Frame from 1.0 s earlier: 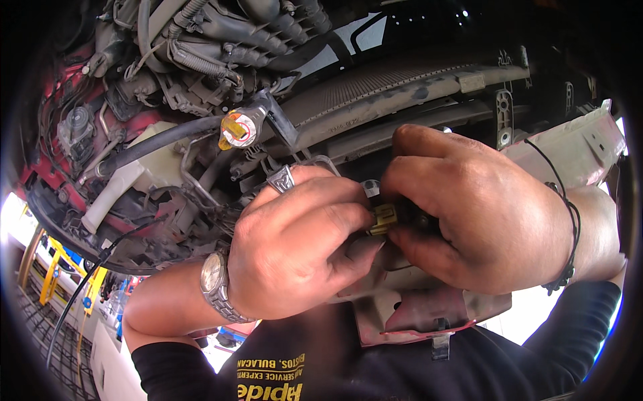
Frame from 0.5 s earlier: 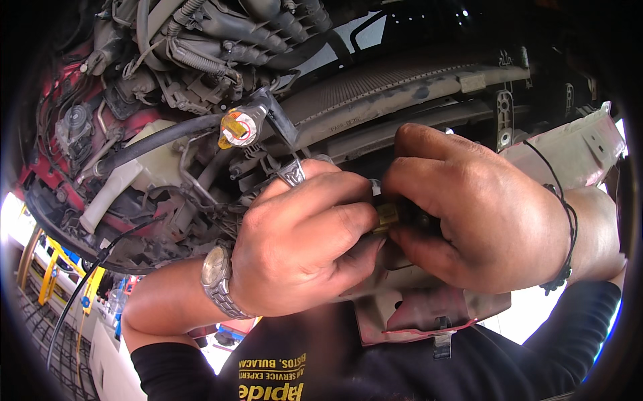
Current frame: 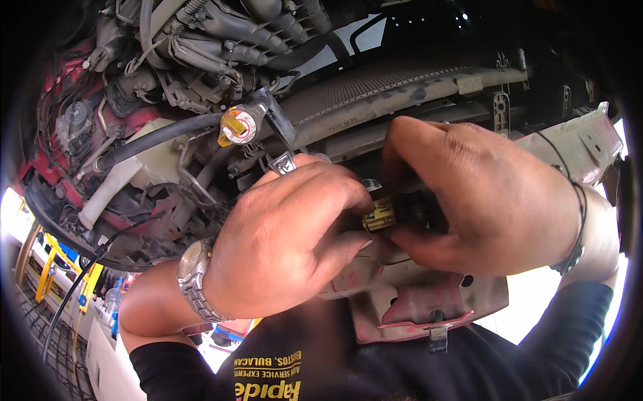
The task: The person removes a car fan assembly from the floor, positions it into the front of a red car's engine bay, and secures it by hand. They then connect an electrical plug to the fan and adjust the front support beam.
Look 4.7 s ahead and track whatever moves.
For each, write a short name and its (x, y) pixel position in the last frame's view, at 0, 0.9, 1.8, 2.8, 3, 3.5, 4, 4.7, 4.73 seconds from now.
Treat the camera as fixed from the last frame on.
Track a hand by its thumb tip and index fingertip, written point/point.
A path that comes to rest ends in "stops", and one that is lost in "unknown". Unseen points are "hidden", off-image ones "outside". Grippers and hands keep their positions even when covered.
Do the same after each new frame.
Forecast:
red metal radiator support beam: (417, 281) (417, 281) (417, 281) (349, 273) (339, 307) (357, 287) (397, 126) (360, 118) (398, 242)
left hand: (352, 241)/(354, 210) (334, 258)/(339, 214) (307, 237)/(309, 196) (220, 322)/(170, 287) (209, 307)/(164, 275) (202, 289)/(160, 268) (173, 265)/(144, 242) (160, 255)/(144, 244) (160, 255)/(145, 245)
right hand: (417, 228)/(409, 183) (425, 249)/(411, 194) (425, 229)/(418, 187) (425, 169)/(420, 123) (549, 144)/(552, 110) (527, 196)/(548, 191) (552, 184)/(570, 182) (537, 168)/(579, 149) (534, 169)/(575, 146)

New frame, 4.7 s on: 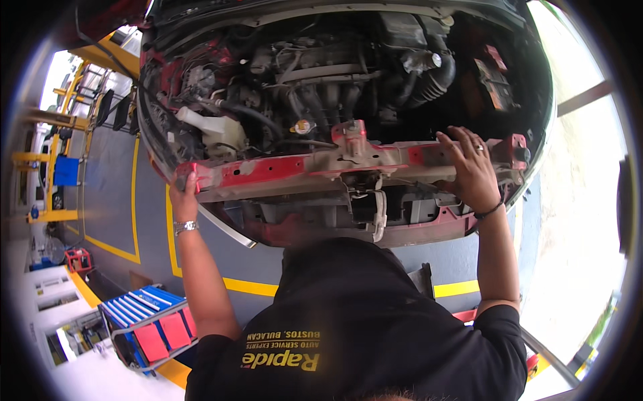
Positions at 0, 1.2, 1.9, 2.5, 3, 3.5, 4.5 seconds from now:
red metal radiator support beam: (350, 162) (321, 83) (334, 95) (350, 74) (359, 78) (358, 74) (359, 73)
left hand: (192, 171)/(181, 167) (193, 85)/(176, 87) (229, 62)/(209, 59) (214, 66)/(205, 65) (210, 68)/(199, 70) (207, 71)/(196, 71) (209, 71)/(193, 74)
right hand: (443, 180)/(441, 133) (446, 113)/(440, 71) (440, 146)/(441, 98) (417, 105)/(412, 67) (447, 112)/(440, 69) (449, 109)/(441, 67) (512, 93)/(526, 96)

